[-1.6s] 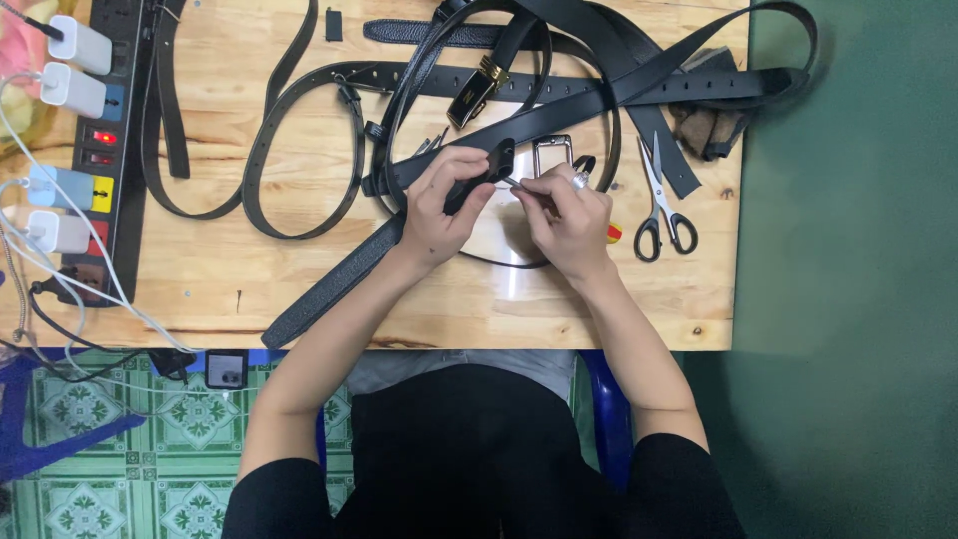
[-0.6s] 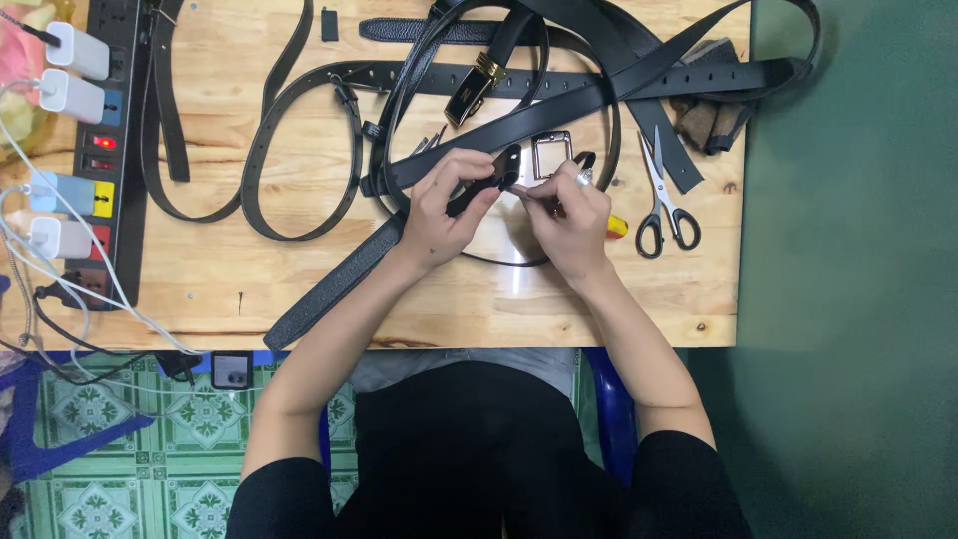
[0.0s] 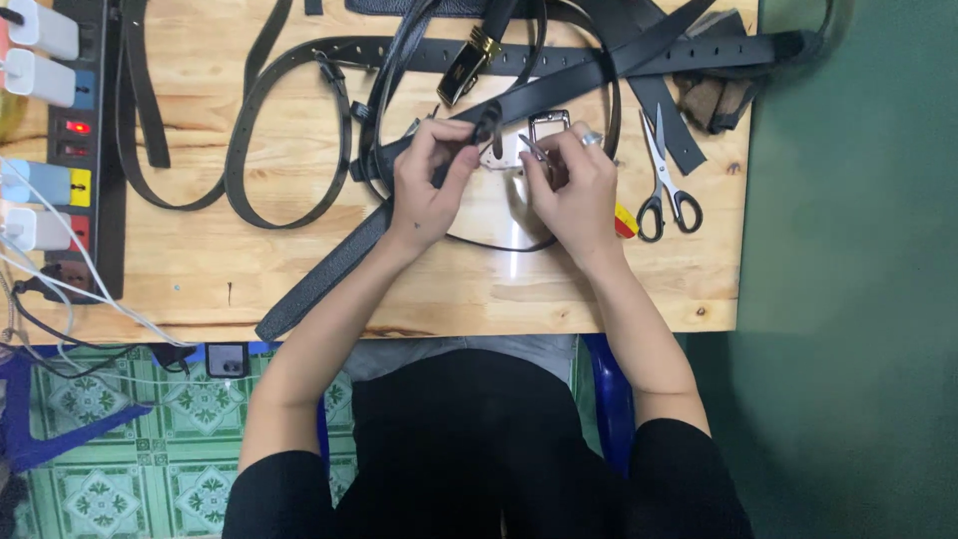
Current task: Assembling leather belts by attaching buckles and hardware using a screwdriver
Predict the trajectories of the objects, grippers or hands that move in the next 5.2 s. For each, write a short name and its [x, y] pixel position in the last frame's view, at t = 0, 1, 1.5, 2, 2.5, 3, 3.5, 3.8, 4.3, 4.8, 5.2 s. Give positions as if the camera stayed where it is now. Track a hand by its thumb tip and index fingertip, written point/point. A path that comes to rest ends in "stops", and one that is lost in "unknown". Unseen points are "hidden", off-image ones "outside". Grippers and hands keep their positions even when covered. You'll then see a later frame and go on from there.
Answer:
black oval leather tab: [488, 124] [513, 154] [515, 166] [510, 169] [508, 160] [502, 150] [487, 135] stops
red and yellow screwdriver: [590, 195] [597, 179] [594, 180] [593, 181] [592, 181] [592, 181] [621, 178] [642, 175] [657, 153] [638, 143] [630, 163]
left hand: [470, 146]/[466, 138] [498, 166]/[504, 176] [494, 180]/[502, 178] [494, 183]/[500, 187] [483, 165]/[495, 170] [490, 169]/[493, 176] [472, 150]/[479, 158] [474, 151]/[481, 159] [474, 150]/[480, 159] [477, 152]/[475, 167] [474, 151]/[482, 157]
right hand: [522, 152]/[538, 152] [536, 147]/[533, 138] [524, 161]/[528, 158] [520, 164]/[533, 162] [519, 167]/[536, 166] [525, 156]/[537, 164] [587, 192]/[567, 153] [654, 192]/[645, 152] [697, 138]/[676, 110] [638, 151]/[655, 98] [622, 171]/[637, 129]

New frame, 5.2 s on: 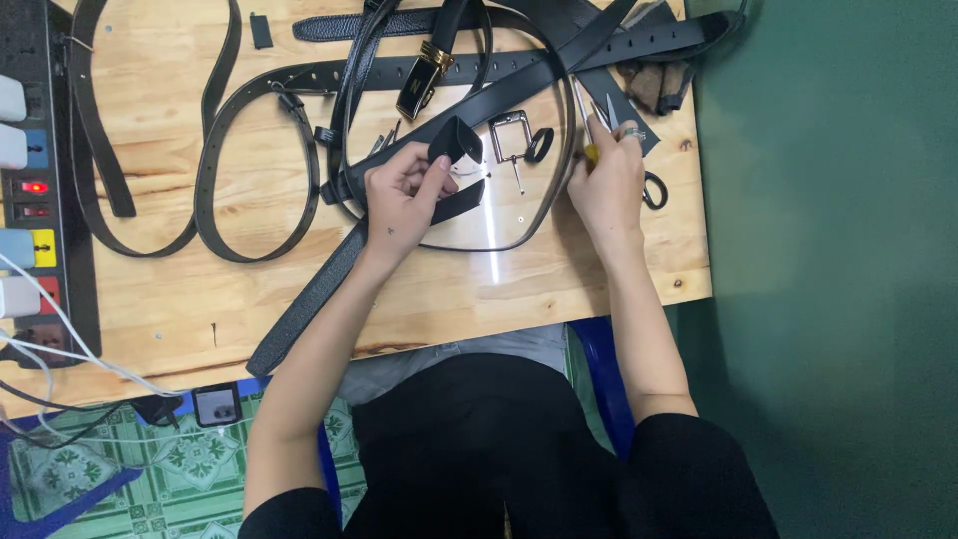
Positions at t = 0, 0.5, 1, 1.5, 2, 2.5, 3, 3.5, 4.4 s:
black oval leather tab: [455, 141] [455, 142] [456, 139] [454, 137] [455, 138] [462, 154] [460, 161] [452, 153] [447, 140]
silver pin buckle: [510, 136] [510, 136] [518, 137] [521, 133] [532, 115] [508, 147] [503, 135] [511, 153] [490, 146]
right hand: [585, 162]/[592, 121] [577, 127]/[574, 107] [525, 164]/[520, 155] [527, 148]/[529, 147] [538, 129]/[536, 128] [523, 162]/[513, 165] [518, 160]/[513, 169] [522, 194]/[515, 195] [501, 161]/[496, 168]

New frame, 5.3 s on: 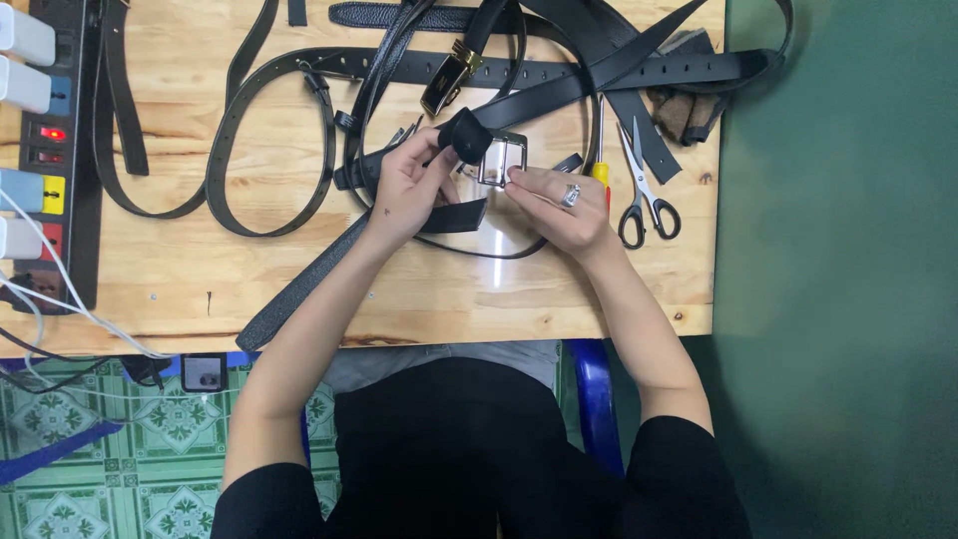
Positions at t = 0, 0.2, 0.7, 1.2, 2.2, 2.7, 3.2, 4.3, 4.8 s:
black oval leather tab: [465, 136] [473, 145] [479, 150] [485, 156] [473, 136] [476, 136] [475, 141] [481, 159] [475, 157]
silver pin buckle: [503, 159] [499, 161] [491, 179] [498, 189] [526, 158] [541, 151] [565, 140] [519, 145] [510, 153]
left hand: [452, 152]/[462, 151] [463, 158]/[470, 158] [468, 163]/[476, 164] [472, 168]/[481, 168] [459, 154]/[467, 175] [458, 155]/[466, 169] [467, 164]/[471, 161] [473, 183]/[479, 135] [469, 175]/[469, 132]
right hand: [513, 189]/[505, 192] [507, 194]/[503, 197] [524, 177]/[521, 160] [509, 182]/[503, 154] [530, 161]/[538, 126] [527, 155]/[534, 135] [573, 133]/[568, 124] [514, 182]/[523, 125] [498, 202]/[514, 133]

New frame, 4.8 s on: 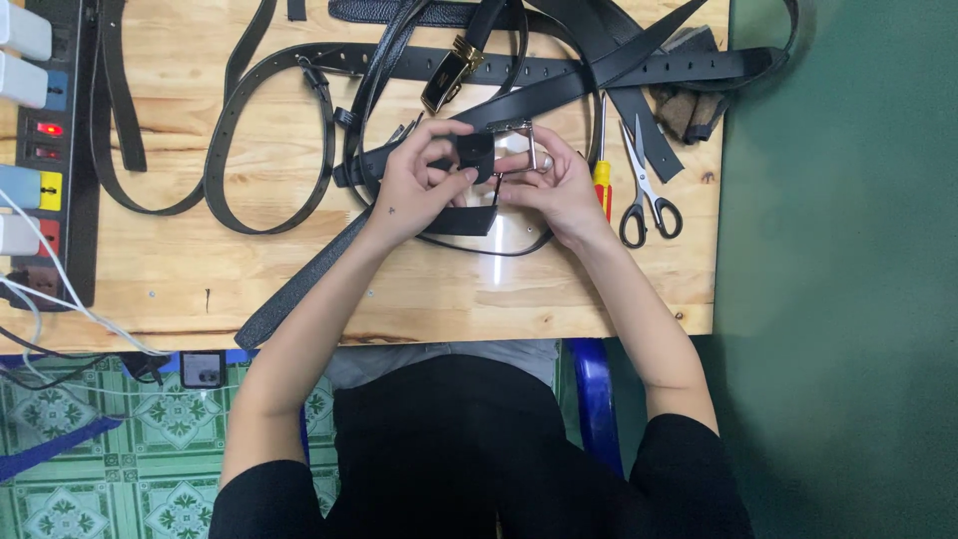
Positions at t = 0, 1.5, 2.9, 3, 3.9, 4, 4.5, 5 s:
black oval leather tab: [476, 154] [483, 180] [470, 163] stops
silver pin buckle: [512, 150] [504, 157] [482, 179] [491, 178] [518, 185] [507, 180] [529, 195] [525, 206]
left hand: [470, 172]/[470, 129] [460, 172]/[481, 155] [453, 163]/[467, 145] [455, 167]/[473, 148] [459, 149]/[461, 136] stops
right hand: [499, 200]/[515, 129] [496, 194]/[509, 135] [487, 193]/[502, 158] [488, 188]/[499, 162] [514, 164]/[502, 162] [524, 157]/[506, 158] [537, 156]/[516, 162] [501, 178]/[493, 168]

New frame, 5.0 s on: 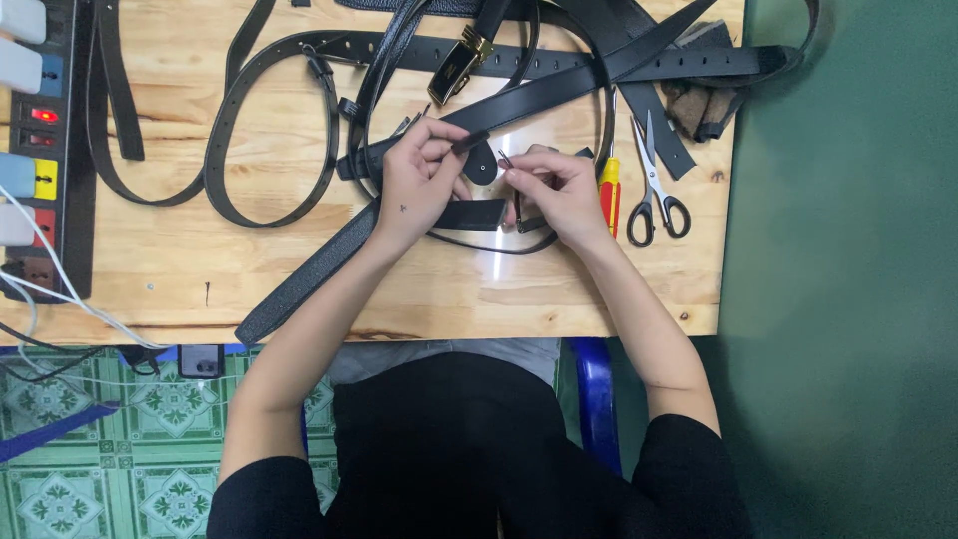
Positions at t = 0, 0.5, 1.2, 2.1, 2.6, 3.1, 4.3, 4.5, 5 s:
black oval leather tab: [477, 159] [491, 167] [493, 174] [478, 163] [479, 167] [482, 159] [490, 149] [487, 154] [482, 149]
silver pin buckle: [531, 205] [529, 206] [522, 206] [490, 180] [489, 181] [484, 183] [493, 181] [490, 182] [488, 175]
left hand: [462, 151]/[467, 137] [473, 167]/[486, 147] [476, 174]/[493, 151] [465, 147]/[474, 133] [472, 158]/[480, 155] [475, 157]/[474, 178] [485, 201]/[494, 155] [494, 191]/[494, 154] [481, 159]/[480, 176]

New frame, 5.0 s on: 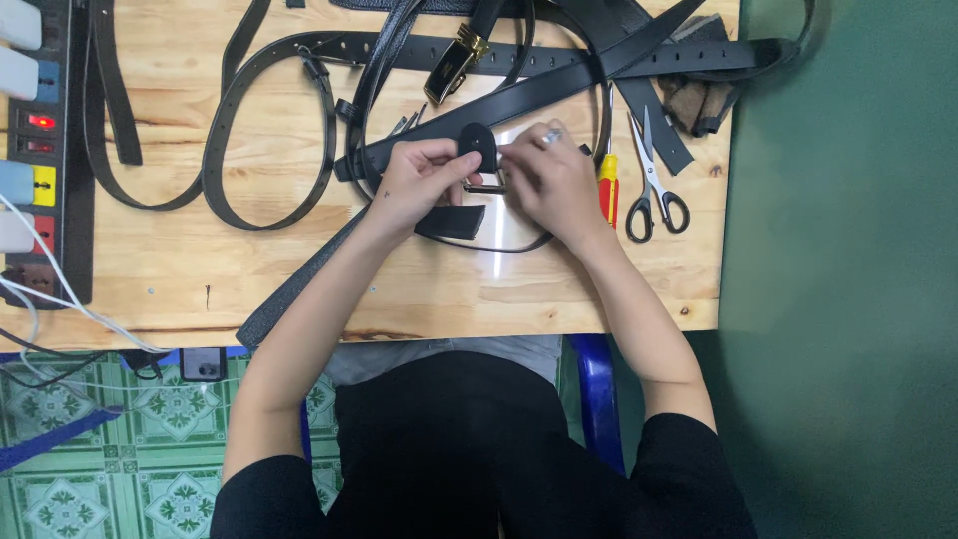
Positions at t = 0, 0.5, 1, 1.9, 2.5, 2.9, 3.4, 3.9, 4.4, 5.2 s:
black oval leather tab: [477, 148] [482, 156] [476, 153] [499, 194] [481, 159] [487, 166] [492, 172] [497, 172] [502, 175] [503, 181]
silver pin buckle: [484, 174] [487, 172] [485, 175] [474, 164] [487, 187] [488, 191] [485, 190] [481, 191] [481, 196] [479, 184]
left hand: [477, 158]/[477, 175] [484, 169]/[484, 162] [480, 163]/[478, 161] [483, 180]/[497, 182] [476, 161]/[481, 158] [485, 171]/[481, 162] [488, 176]/[487, 171] [496, 183]/[493, 177] stops
right hand: [509, 156]/[504, 152] [505, 171]/[507, 175] [490, 188]/[503, 190] [490, 192]/[502, 196] [513, 149]/[510, 144] [522, 159]/[523, 151] [504, 180]/[510, 177] [506, 176]/[507, 172] [508, 176]/[518, 151] [511, 180]/[508, 178]

